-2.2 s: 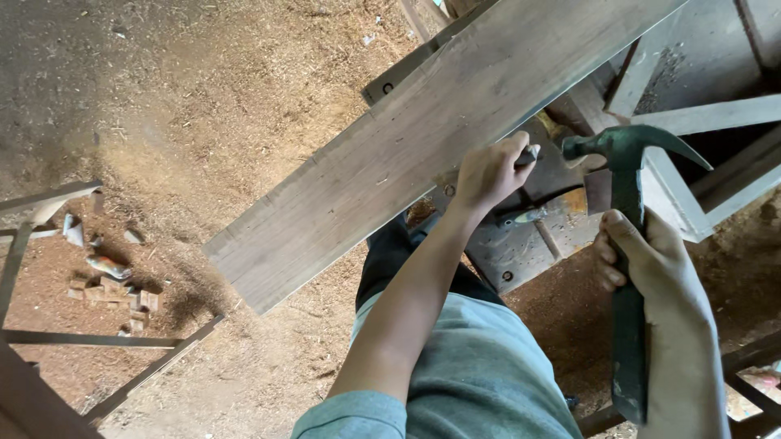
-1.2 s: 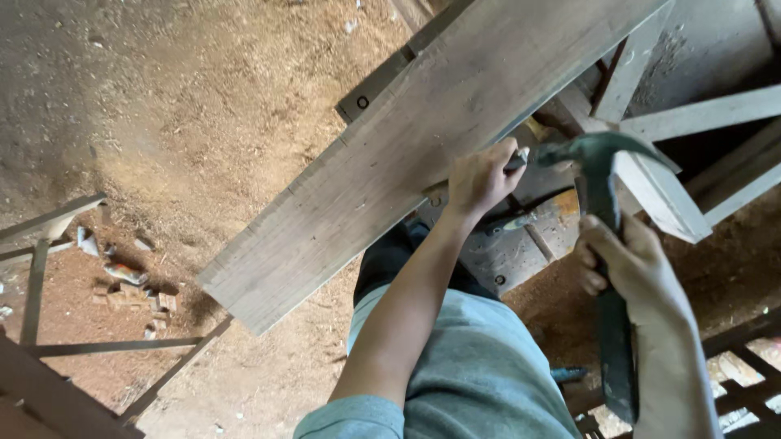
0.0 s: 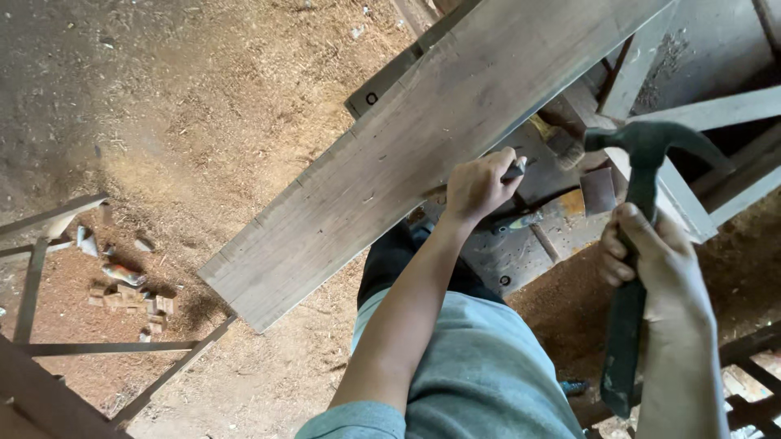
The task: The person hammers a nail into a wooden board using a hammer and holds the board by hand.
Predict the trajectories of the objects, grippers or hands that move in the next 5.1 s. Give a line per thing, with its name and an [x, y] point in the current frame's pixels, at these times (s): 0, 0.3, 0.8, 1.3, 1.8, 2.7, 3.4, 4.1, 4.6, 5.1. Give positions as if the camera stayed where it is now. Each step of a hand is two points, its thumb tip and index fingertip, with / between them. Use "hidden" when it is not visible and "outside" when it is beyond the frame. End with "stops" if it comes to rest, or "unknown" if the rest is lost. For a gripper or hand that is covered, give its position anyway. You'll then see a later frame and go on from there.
claw hammer with dark handle: [637, 219] [602, 234] [581, 237] [584, 227] [590, 230] [586, 217] [576, 224] [571, 236] [627, 209] [595, 217]
metal chisel: [505, 173] [509, 173] [499, 176] [496, 170] [499, 171] [501, 165] [486, 173] [487, 174] [519, 157] [510, 157]
left hand: [527, 165]/[508, 169] [524, 163]/[507, 168] [520, 167]/[512, 160] [514, 160]/[499, 161] [520, 163]/[503, 171] [518, 155]/[508, 155] [506, 161]/[492, 167] [510, 160]/[493, 169] [538, 146]/[518, 155] [539, 147]/[519, 154]
right hand: [622, 209]/[614, 219] [584, 222]/[583, 235] [566, 223]/[573, 239] [564, 223]/[564, 235] [570, 224]/[577, 240] [568, 216]/[574, 231] [560, 225]/[564, 240] [555, 236]/[560, 251] [607, 201]/[606, 217] [578, 216]/[580, 231]

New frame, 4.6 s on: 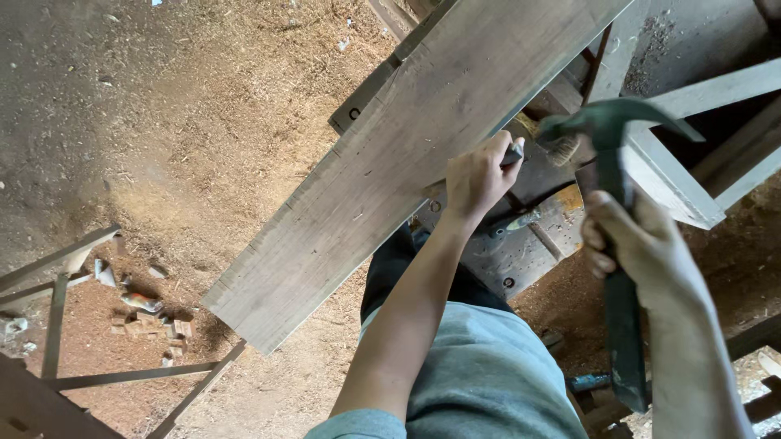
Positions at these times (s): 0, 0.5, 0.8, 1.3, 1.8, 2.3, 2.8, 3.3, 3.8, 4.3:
claw hammer with dark handle: [614, 205] [583, 215] [582, 213] [613, 205] [574, 232] [598, 235] [577, 235] [591, 232] [597, 219] [576, 223]
metal chisel: [503, 157] [494, 159] [493, 164] [500, 162] [488, 172] [485, 178] [487, 175] [487, 170] [489, 173] [480, 172]
left hand: [521, 145]/[502, 155] [522, 146]/[503, 155] [521, 148]/[504, 153] [518, 154]/[499, 163] [514, 160]/[494, 173] [510, 164]/[487, 179] [512, 170]/[496, 172] [506, 162]/[487, 164] [509, 163]/[492, 164] [499, 160]/[485, 166]
right hand: [592, 198]/[593, 214] [565, 216]/[569, 230] [567, 208]/[570, 223] [595, 196]/[595, 214] [553, 232]/[562, 248] [573, 236]/[574, 247] [558, 239]/[561, 243] [563, 228]/[569, 232] [574, 214]/[582, 221] [556, 221]/[564, 227]

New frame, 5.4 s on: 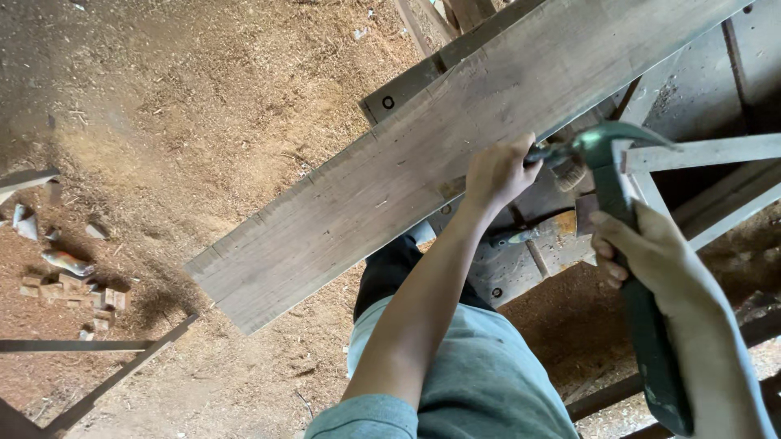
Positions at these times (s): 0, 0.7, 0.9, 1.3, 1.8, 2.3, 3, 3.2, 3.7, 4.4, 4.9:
claw hammer with dark handle: [620, 222] [626, 217] [626, 217] [627, 219] [603, 236] [625, 221] [632, 207] [611, 207] [606, 201] [600, 204] [629, 199]
metal chisel: [525, 159] [522, 165] [532, 158] [525, 155] [525, 167] [544, 174] [537, 167] [516, 157] [512, 157] [498, 159] [510, 158]
left hand: [539, 159]/[530, 155] [537, 163]/[525, 157] [544, 159]/[534, 153] [537, 152]/[528, 151] [534, 163]/[528, 160] [559, 174]/[556, 169] [558, 165]/[545, 151] [538, 150]/[525, 151] [530, 151]/[516, 151] [520, 152]/[507, 157] [529, 149]/[509, 158]
right hand: [594, 218]/[601, 233] [605, 210]/[608, 222] [602, 213]/[604, 221] [600, 214]/[608, 224] [576, 230]/[583, 245] [606, 223]/[611, 234] [604, 212]/[608, 236] [598, 210]/[593, 216] [588, 203]/[592, 215] [583, 203]/[588, 214] [600, 198]/[599, 205]

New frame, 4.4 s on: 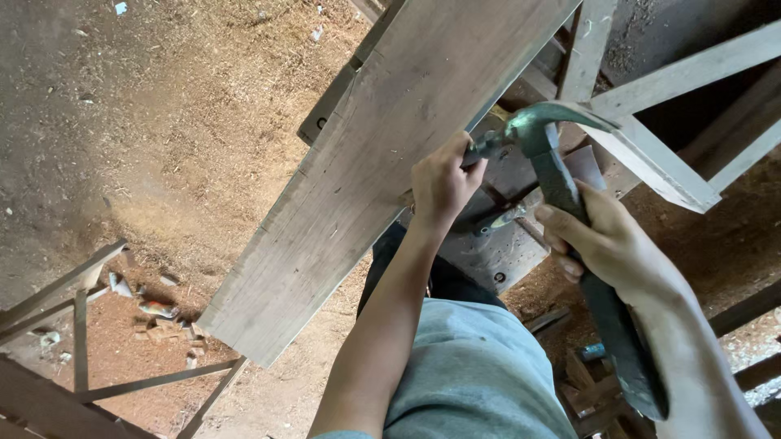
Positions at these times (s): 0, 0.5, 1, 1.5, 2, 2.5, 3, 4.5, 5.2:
claw hammer with dark handle: [565, 207] [599, 196] [581, 209] [607, 199] [573, 219] [625, 190] [590, 192] [579, 217] [566, 203]
right hand: [543, 212]/[555, 219] [563, 202]/[569, 206] [560, 209]/[572, 218] [571, 207]/[577, 214] [551, 217]/[563, 223] [584, 195]/[591, 201] [557, 198]/[570, 206] [552, 209]/[559, 212] [544, 196]/[560, 203]

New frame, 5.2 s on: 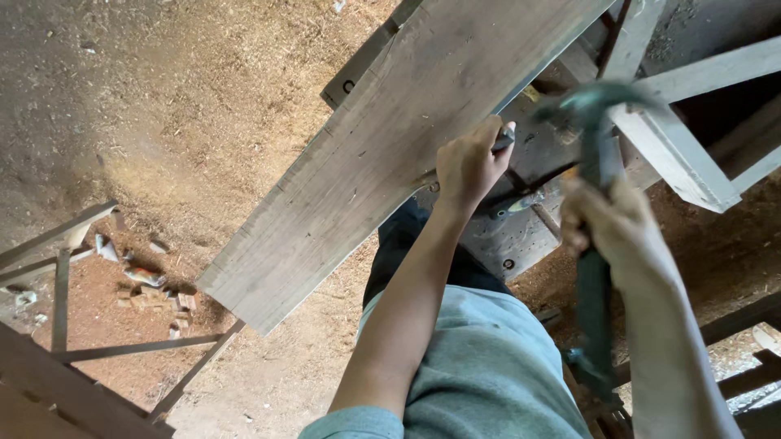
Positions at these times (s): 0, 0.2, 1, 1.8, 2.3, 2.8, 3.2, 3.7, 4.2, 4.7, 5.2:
claw hammer with dark handle: [593, 190] [630, 185] [581, 215] [589, 214] [623, 201] [587, 206] [606, 209] [611, 209] [589, 209] [560, 220] [584, 222]
metal chisel: [495, 143] [490, 144] [488, 159] [487, 166] [510, 146] [503, 146] [489, 153] [472, 164] [472, 163] [473, 170] [474, 172]
left hand: [512, 132]/[496, 142] [509, 131]/[488, 144] [509, 141]/[494, 150] [511, 144]/[494, 155] [532, 132]/[507, 145] [519, 134]/[504, 139] [507, 137]/[486, 150] [491, 143]/[472, 160] [491, 146]/[473, 162] [494, 154]/[479, 162] [491, 154]/[476, 164]
right hand: [571, 182]/[586, 190] [605, 187]/[609, 187] [554, 208]/[565, 213] [564, 213]/[574, 225] [586, 208]/[598, 211] [564, 208]/[576, 205] [571, 215]/[578, 219] [584, 215]/[589, 218] [555, 220]/[565, 224] [544, 229]/[554, 229] [546, 228]/[555, 227]

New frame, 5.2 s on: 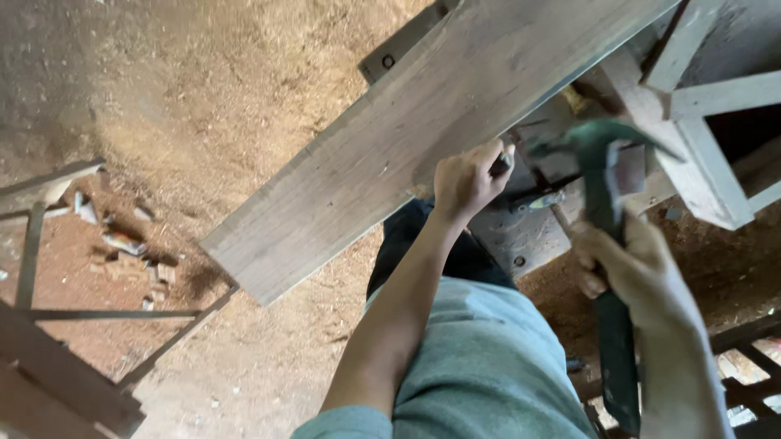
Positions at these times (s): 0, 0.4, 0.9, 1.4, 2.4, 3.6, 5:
claw hammer with dark handle: [604, 224] [602, 225] [564, 226] [575, 255] [611, 219] [610, 230] [605, 213]
metal chisel: [493, 167] [490, 172] [485, 167] [476, 180] [491, 163] [487, 172] [485, 163]
left hand: [512, 151]/[496, 160] [509, 158]/[492, 168] [507, 160]/[491, 160] [493, 161]/[474, 175] [508, 149]/[495, 154] [506, 159]/[497, 157] [502, 153]/[490, 156]
right hand: [566, 227]/[574, 228] [562, 234]/[571, 234] [546, 239]/[556, 241] [544, 263]/[555, 261] [580, 225]/[592, 229] [578, 240]/[590, 244] [561, 225]/[570, 223]

